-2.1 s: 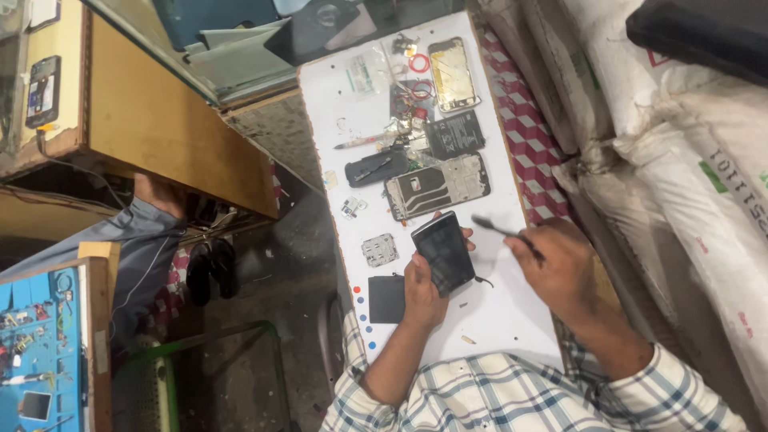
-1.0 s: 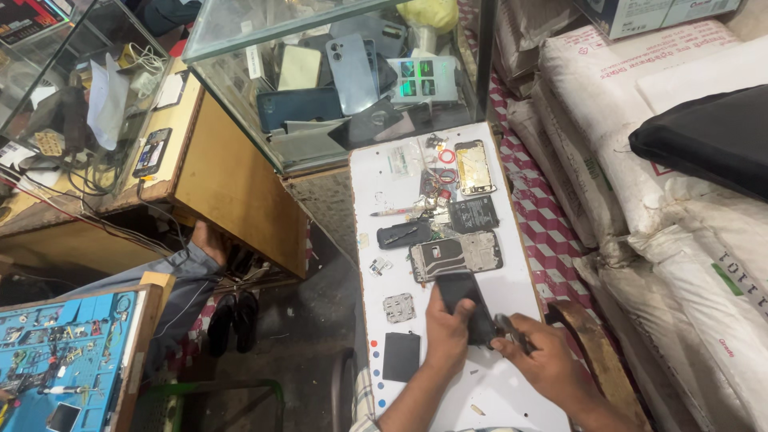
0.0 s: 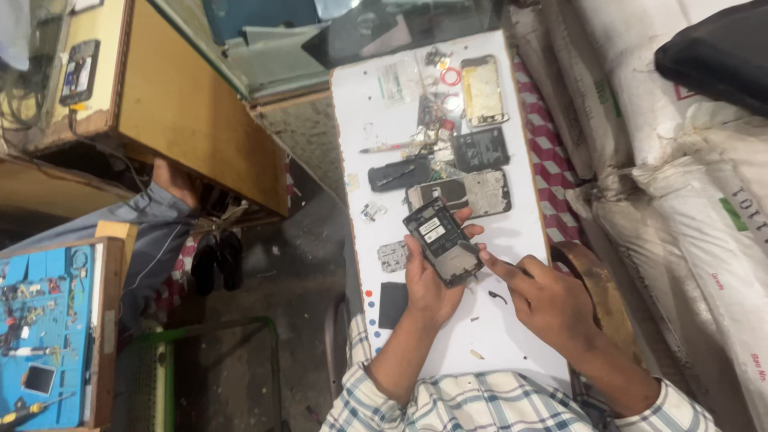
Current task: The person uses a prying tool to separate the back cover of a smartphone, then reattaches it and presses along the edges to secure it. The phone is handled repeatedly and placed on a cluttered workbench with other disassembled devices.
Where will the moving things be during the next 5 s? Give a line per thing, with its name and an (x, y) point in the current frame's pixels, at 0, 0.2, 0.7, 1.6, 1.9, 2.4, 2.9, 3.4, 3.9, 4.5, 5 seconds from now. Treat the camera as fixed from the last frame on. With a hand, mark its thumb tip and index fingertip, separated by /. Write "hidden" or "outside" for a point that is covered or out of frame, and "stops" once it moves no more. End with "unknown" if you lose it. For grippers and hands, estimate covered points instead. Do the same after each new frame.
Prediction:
black smartphone with open back: (442, 242) (440, 242) (434, 242) (426, 248) (426, 262) (427, 285) (432, 271) (432, 257) (428, 252) (425, 244) (431, 242)
thin black brush-like tool: (504, 264) (487, 292) (502, 280) (537, 283) (528, 309) (515, 311) (502, 327) (505, 309) (503, 298) (524, 250) (502, 271)
left hand: (401, 236)/(443, 203) (396, 233)/(439, 200) (395, 235)/(435, 205) (381, 260)/(426, 208) (375, 286)/(425, 223) (384, 314)/(429, 248) (387, 299)/(437, 236) (388, 274)/(431, 219) (380, 264)/(431, 216) (379, 243)/(423, 205) (390, 238)/(433, 206)
right hand: (508, 285)/(480, 257) (493, 305)/(462, 283) (503, 292)/(478, 272) (528, 297)/(543, 301) (528, 317)/(513, 304) (505, 320)/(524, 319) (503, 327)/(519, 321) (521, 313)/(492, 300) (502, 304)/(481, 290) (540, 261)/(524, 241) (509, 283)/(486, 264)

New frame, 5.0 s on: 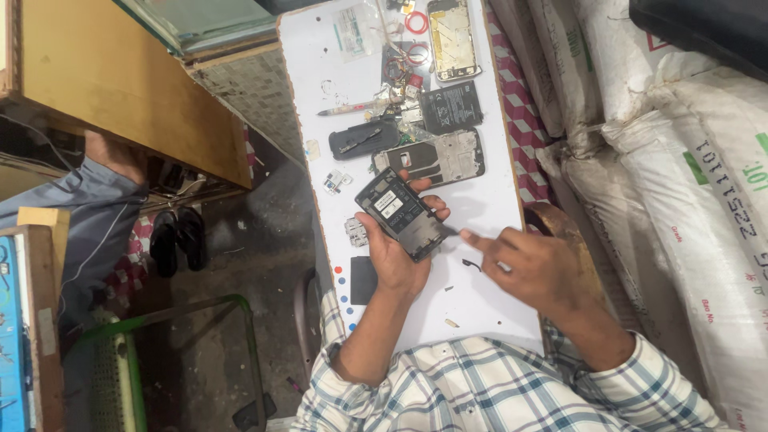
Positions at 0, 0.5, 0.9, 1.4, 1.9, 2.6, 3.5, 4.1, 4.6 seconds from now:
black smartphone with open back: (402, 215) (399, 212) (397, 211) (396, 210) (398, 209) (397, 210) (402, 210) (421, 217) (454, 231)
thin black brush-like tool: (478, 241) (477, 240) (471, 230) (473, 234) (477, 240) (464, 248) (459, 240) (463, 250) (495, 229)
left hand: (357, 212)/(403, 175) (354, 208)/(400, 171) (352, 210)/(397, 173) (351, 211)/(395, 173) (351, 210)/(396, 172) (352, 213)/(398, 173) (357, 213)/(404, 172) (374, 212)/(430, 176) (406, 224)/(454, 188)
right hand: (486, 253)/(461, 235) (497, 255)/(473, 236) (486, 250)/(464, 225) (486, 251)/(465, 231) (492, 260)/(467, 239) (481, 264)/(455, 243) (473, 260)/(452, 239) (473, 264)/(465, 264) (500, 242)/(477, 217)

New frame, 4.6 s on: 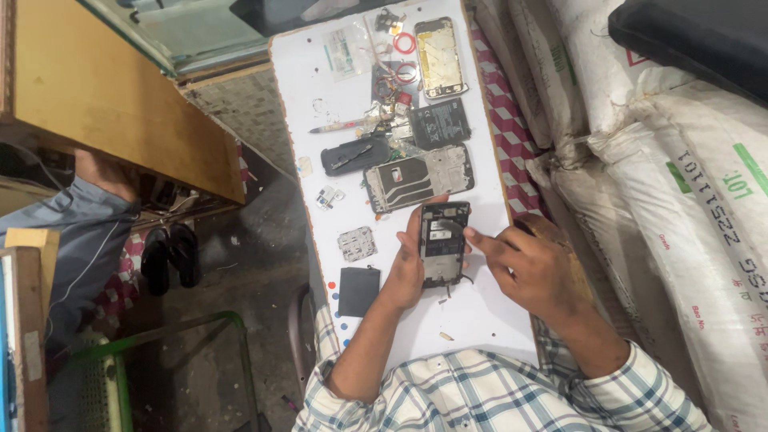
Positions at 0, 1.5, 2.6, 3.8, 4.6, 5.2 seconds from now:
black smartphone with open back: (443, 244) (451, 244) (466, 247) (468, 249) (470, 248) (476, 251)
thin black brush-like tool: (482, 241) (495, 232) (510, 226) (510, 234) (503, 230) (516, 231)
left hand: (395, 238)/(442, 202) (435, 255)/(443, 208) (458, 245)/(462, 218) (461, 250)/(466, 225) (460, 247)/(464, 222) (468, 250)/(470, 226)
right hand: (488, 255)/(465, 230) (488, 238)/(485, 235) (500, 228)/(514, 221) (509, 233)/(524, 224) (499, 234)/(516, 222) (518, 235)/(530, 227)

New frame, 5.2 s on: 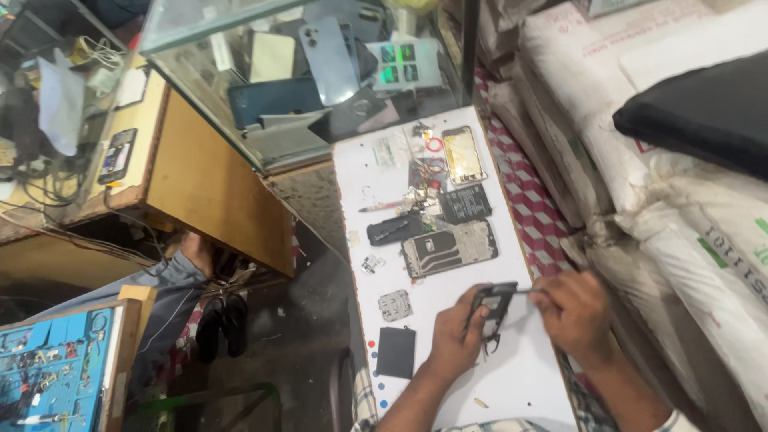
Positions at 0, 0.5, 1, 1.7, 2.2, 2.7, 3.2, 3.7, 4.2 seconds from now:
thin black brush-like tool: (526, 290) (523, 294) (525, 290) (529, 307) (525, 320) (530, 314) (528, 318) (520, 324) (537, 316)
left hand: (484, 309)/(485, 287) (485, 309)/(485, 284) (481, 309)/(481, 284) (491, 321)/(489, 293) (483, 322)/(494, 305) (480, 323)/(494, 306) (482, 319)/(492, 304) (486, 320)/(498, 307) (488, 324)/(501, 308)
right hand: (527, 293)/(538, 286) (526, 296)/(533, 287) (529, 293)/(530, 285) (526, 306)/(533, 294) (521, 320)/(532, 306) (519, 316)/(530, 301) (525, 318)/(534, 301) (522, 323)/(530, 302) (536, 317)/(543, 301)

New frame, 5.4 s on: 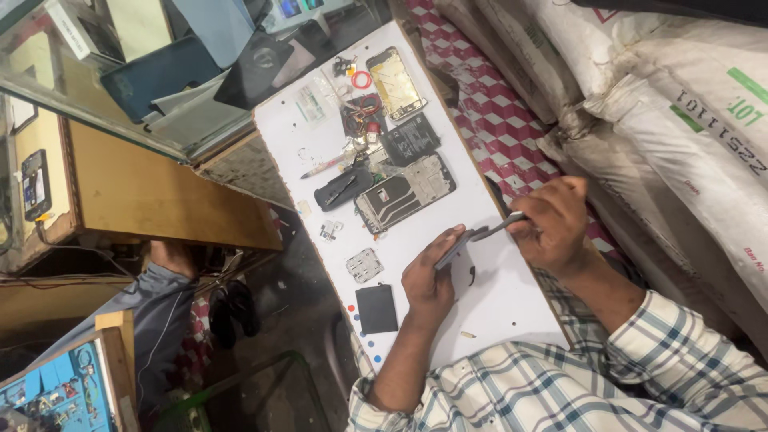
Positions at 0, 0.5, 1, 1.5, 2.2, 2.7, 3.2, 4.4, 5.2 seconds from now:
black smartphone with open back: (454, 250) (449, 253) (436, 256) (441, 258) (432, 252) (449, 254) (470, 263) (468, 253) (476, 251)
thin black brush-like tool: (506, 223) (483, 242) (493, 234) (475, 246) (476, 238) (497, 234) (500, 258) (496, 252) (510, 245)
left hand: (444, 257)/(454, 236) (444, 253)/(446, 240) (432, 251)/(435, 240) (439, 256)/(441, 241) (427, 263)/(427, 243) (433, 265)/(447, 248) (457, 272)/(461, 257) (455, 263)/(461, 241) (463, 258)/(468, 241)
right hand: (498, 235)/(506, 214) (482, 249)/(495, 223) (483, 246)/(502, 218) (477, 249)/(488, 223) (469, 251)/(486, 223) (488, 242)/(502, 215) (500, 254)/(506, 230) (499, 250)/(510, 228) (508, 246)/(519, 227)

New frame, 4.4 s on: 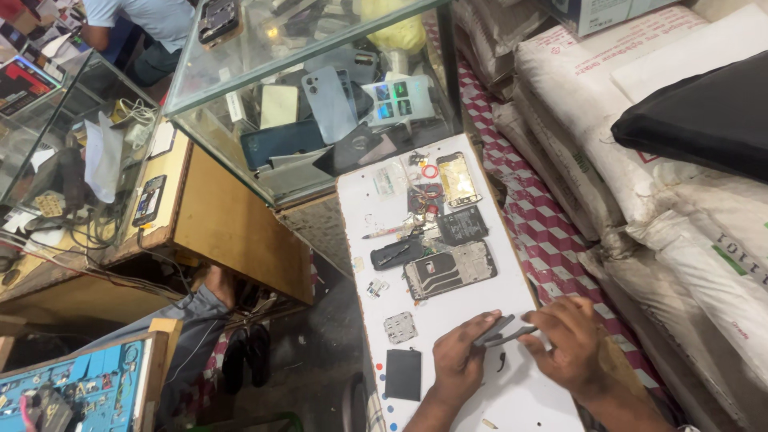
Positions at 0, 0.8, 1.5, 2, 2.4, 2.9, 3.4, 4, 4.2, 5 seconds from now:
thin black brush-like tool: (520, 334) (533, 331) (552, 312) (514, 327) (524, 328) (541, 316) (544, 316) (527, 330) (545, 314) (542, 326)
right hand: (523, 331)/(534, 314) (531, 331)/(542, 316) (544, 312)/(554, 298) (516, 327)/(526, 309) (522, 329)/(532, 309) (531, 325)/(541, 305) (532, 323)/(540, 305) (526, 332)/(531, 312) (536, 323)/(542, 303) (533, 328)/(540, 309)

